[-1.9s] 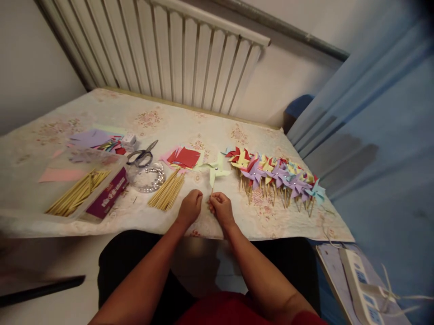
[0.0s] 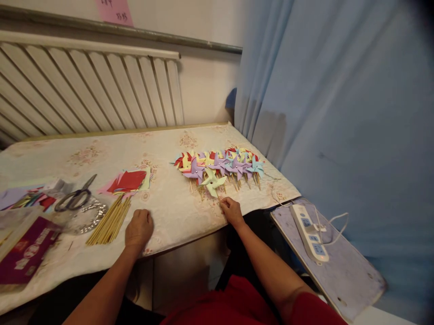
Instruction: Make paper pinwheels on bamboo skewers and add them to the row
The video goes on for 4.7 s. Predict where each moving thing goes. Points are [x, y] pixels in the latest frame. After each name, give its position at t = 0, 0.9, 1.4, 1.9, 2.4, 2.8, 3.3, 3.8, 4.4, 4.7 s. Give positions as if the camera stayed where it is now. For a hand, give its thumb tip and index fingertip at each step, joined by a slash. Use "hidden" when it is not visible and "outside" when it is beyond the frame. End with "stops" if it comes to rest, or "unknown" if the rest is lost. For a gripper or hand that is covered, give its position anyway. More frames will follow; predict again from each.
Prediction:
light green paper pinwheel on a skewer: [212, 181] [224, 175] [223, 177] [220, 178] [236, 172] [259, 171] stops
right hand: [222, 204]/[222, 205] [225, 201]/[225, 202] [225, 200]/[225, 202] [225, 201]/[224, 202] [240, 195]/[239, 197] [261, 192]/[259, 193] [265, 191]/[263, 191] stops

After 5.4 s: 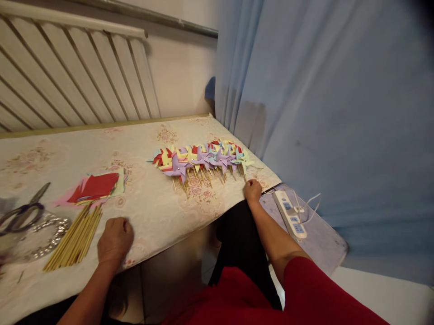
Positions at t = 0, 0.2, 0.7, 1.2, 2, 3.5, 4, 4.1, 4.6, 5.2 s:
right hand: [250, 183]/[247, 182] [247, 182]/[247, 182] [249, 182]/[248, 182] [245, 181]/[244, 183] [243, 181]/[242, 182] [245, 188]/[246, 188] [241, 193]/[241, 193] stops

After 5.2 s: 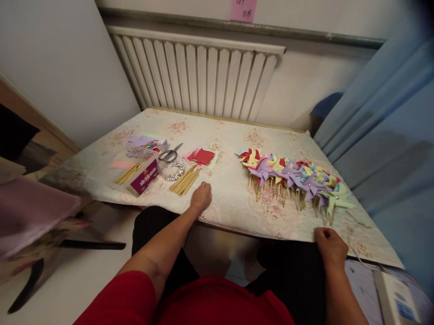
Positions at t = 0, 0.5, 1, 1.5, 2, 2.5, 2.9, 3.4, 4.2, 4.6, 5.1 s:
right hand: [319, 229]/[318, 232] [318, 230]/[318, 231] [318, 230]/[318, 232] [317, 230]/[317, 233] [315, 230]/[315, 234] [314, 231]/[314, 235] [315, 231]/[314, 236] [314, 230]/[314, 235] [309, 233]/[312, 236] [268, 216]/[272, 219] [218, 168]/[220, 170]

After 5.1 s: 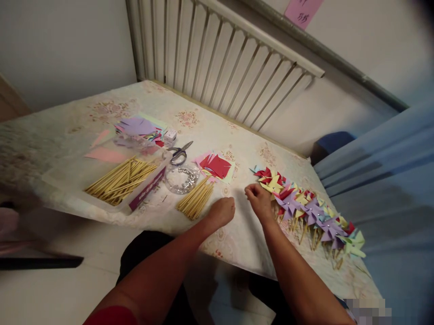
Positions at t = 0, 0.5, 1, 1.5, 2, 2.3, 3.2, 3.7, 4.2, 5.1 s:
red paper square with diagonal slits: [218, 166] [217, 165] [215, 164] [216, 165] [217, 165] [219, 166] [248, 171] [238, 187] [236, 189] [236, 193]
left hand: [231, 206]/[232, 208] [233, 206]/[233, 209] [233, 207]/[233, 209] [233, 207]/[233, 210] [232, 208]/[233, 211] [232, 208]/[233, 210] [229, 182]/[229, 183] [236, 188]/[237, 184] [238, 190]/[237, 187] [240, 193]/[237, 189]
right hand: [247, 189]/[246, 192] [219, 173]/[220, 166] [215, 173]/[217, 171] [217, 172]/[217, 170] [224, 170]/[220, 170] [227, 166]/[223, 168] [256, 174]/[255, 173] [247, 188]/[246, 186] [243, 189]/[243, 187] [240, 194]/[241, 191]

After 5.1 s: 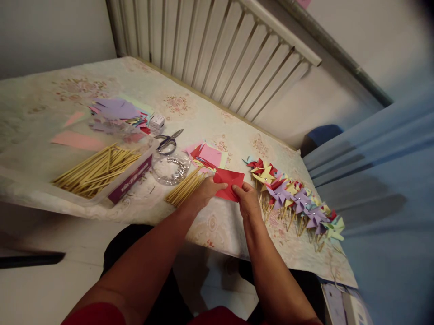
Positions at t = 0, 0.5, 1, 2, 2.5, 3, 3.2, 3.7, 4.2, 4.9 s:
red paper square with diagonal slits: [229, 184] [229, 188] [229, 192] [230, 193] [229, 193] [230, 194] [231, 193] [232, 194] [233, 193] [235, 193]
left hand: [232, 184]/[229, 180] [231, 187]/[229, 183] [228, 192]/[227, 186] [227, 192]/[226, 191] unknown
right hand: [233, 185]/[233, 182] [235, 193]/[235, 191] [235, 197]/[232, 198] [233, 196]/[230, 196] [235, 195]/[233, 198] [236, 196]/[233, 196] [236, 195]/[233, 196] [238, 195]/[235, 194] [240, 195]/[237, 194] [239, 196]/[239, 192]

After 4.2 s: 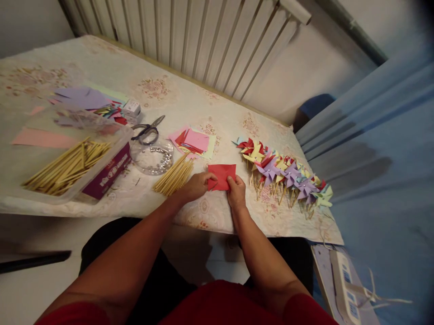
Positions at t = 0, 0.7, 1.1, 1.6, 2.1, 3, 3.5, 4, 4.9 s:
left hand: [208, 186]/[218, 183] [216, 181]/[218, 182] [218, 178]/[217, 182] [218, 176]/[217, 179] [217, 179]/[217, 180] [215, 182]/[216, 183] [215, 182]/[215, 184] [221, 181]/[212, 165] [222, 178]/[222, 177]

